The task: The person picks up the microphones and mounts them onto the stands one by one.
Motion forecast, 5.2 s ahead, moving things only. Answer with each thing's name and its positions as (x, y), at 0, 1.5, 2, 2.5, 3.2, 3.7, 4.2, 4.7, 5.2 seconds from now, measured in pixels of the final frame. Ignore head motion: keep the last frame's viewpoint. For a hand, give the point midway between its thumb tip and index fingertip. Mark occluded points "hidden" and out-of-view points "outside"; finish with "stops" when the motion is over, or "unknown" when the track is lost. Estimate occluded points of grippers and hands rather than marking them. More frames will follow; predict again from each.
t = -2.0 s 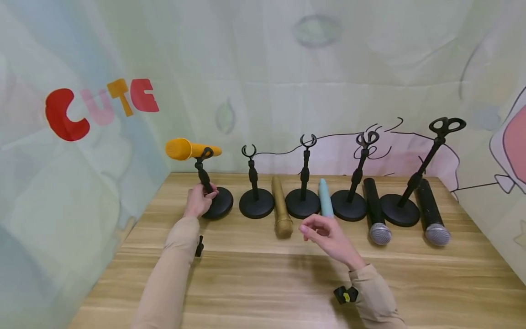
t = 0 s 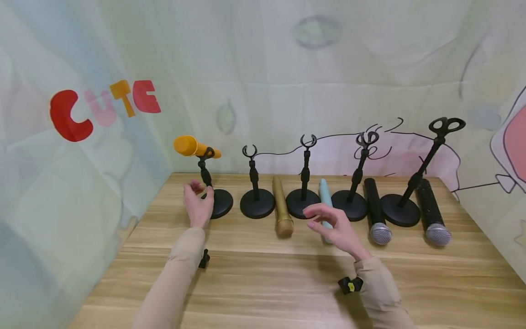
gold microphone: (281, 209) (281, 209) (281, 209) (281, 210) (281, 210) (281, 211) (285, 211) (291, 212) (301, 215)
left hand: (198, 184) (232, 207) (231, 209) (232, 209) (233, 211) (234, 212) (235, 213) (235, 213) (240, 208)
right hand: (295, 217) (274, 204) (278, 205) (274, 209) (276, 212) (276, 212) (273, 212) (275, 215) (280, 215)

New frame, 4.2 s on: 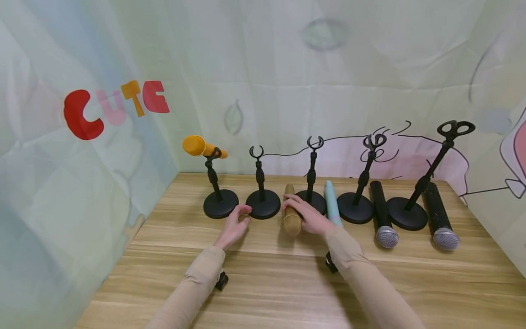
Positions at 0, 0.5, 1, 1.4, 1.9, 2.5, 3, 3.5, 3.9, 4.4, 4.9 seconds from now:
gold microphone: (291, 212) (297, 212) (307, 216) (311, 220) (316, 219) (316, 220) (317, 220) (319, 219) (324, 210) (315, 189) (294, 187)
black microphone stand with U-shaped clip: (261, 187) (261, 187) (261, 187) (261, 187) (261, 187) (261, 187) (264, 191) (272, 207) (283, 220) (295, 233) (293, 234)
left hand: (241, 213) (241, 213) (246, 208) (248, 197) (251, 187) (251, 184) (253, 181) (265, 195) (278, 207) (291, 219) (290, 220)
right hand: (279, 212) (280, 216) (285, 216) (289, 218) (292, 217) (292, 217) (293, 216) (295, 214) (301, 201) (288, 180) (271, 181)

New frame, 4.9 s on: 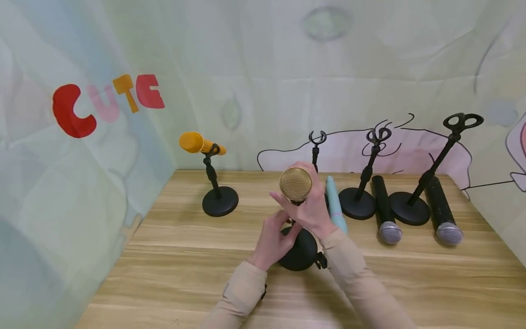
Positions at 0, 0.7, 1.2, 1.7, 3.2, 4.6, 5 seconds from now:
gold microphone: (297, 185) (301, 183) (301, 183) (299, 181) (294, 199) stops
left hand: (293, 218) (293, 218) (293, 218) (292, 219) (293, 219) (292, 234) (293, 236)
right hand: (273, 179) (280, 176) (277, 177) (282, 176) (273, 189) (281, 219) (282, 220)

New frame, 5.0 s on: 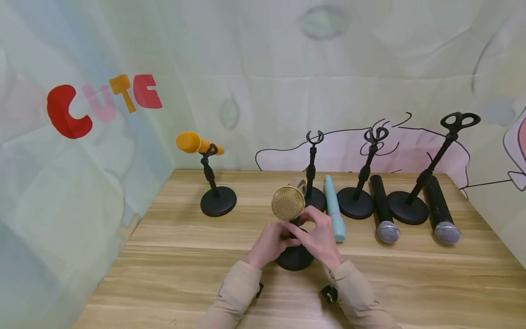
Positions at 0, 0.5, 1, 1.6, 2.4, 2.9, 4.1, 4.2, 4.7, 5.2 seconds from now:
gold microphone: (290, 200) (290, 200) (290, 200) (290, 200) (290, 200) (290, 200) (290, 200) (290, 200) (291, 200) (296, 159)
black microphone stand with U-shaped clip: (294, 235) (294, 235) (295, 235) (295, 235) (294, 234) (294, 235) (294, 234) (294, 235) (294, 233) (294, 224)
right hand: (280, 220) (279, 220) (279, 220) (279, 219) (281, 219) (282, 220) (281, 218) (281, 218) (282, 207) (280, 181)

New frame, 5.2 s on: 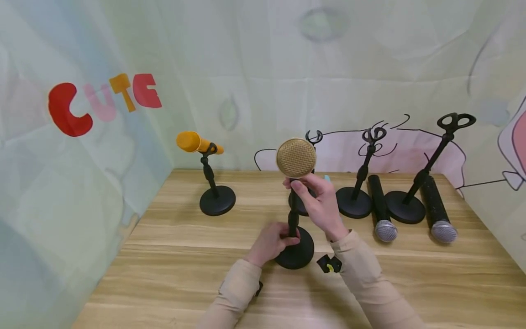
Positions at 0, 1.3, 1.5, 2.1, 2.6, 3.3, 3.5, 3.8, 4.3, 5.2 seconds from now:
gold microphone: (296, 158) (306, 156) (306, 156) (302, 160) (301, 161) (301, 161) (301, 161) (301, 161) (301, 161) (277, 153)
black microphone stand with U-shaped clip: (293, 223) (294, 221) (295, 221) (293, 221) (293, 221) (294, 221) (294, 221) (293, 221) (293, 221) (282, 214)
left hand: (289, 238) (290, 213) (288, 216) (288, 220) (287, 236) (290, 234) (289, 235) (288, 235) (289, 234) (279, 230)
right hand: (280, 180) (283, 179) (282, 180) (281, 191) (276, 217) (276, 215) (278, 213) (276, 213) (280, 213) (332, 203)

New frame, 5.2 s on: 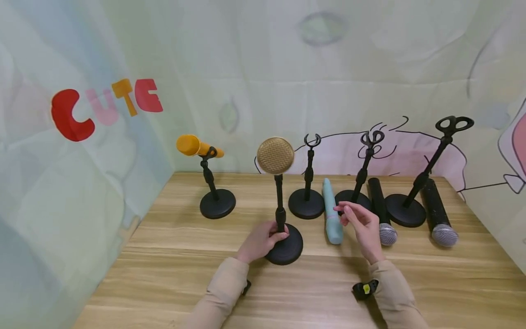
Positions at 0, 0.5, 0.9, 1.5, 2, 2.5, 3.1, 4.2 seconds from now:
gold microphone: (275, 156) (248, 135) (237, 124) (232, 115) stops
black microphone stand with U-shaped clip: (281, 217) (262, 197) (255, 187) (250, 178) stops
left hand: (278, 232) (261, 213) (253, 201) (247, 190) (247, 188) (247, 187) (242, 185) (253, 194)
right hand: (331, 205) (341, 208) (345, 210) (346, 211) (346, 210) (346, 210) (347, 207) (333, 204)

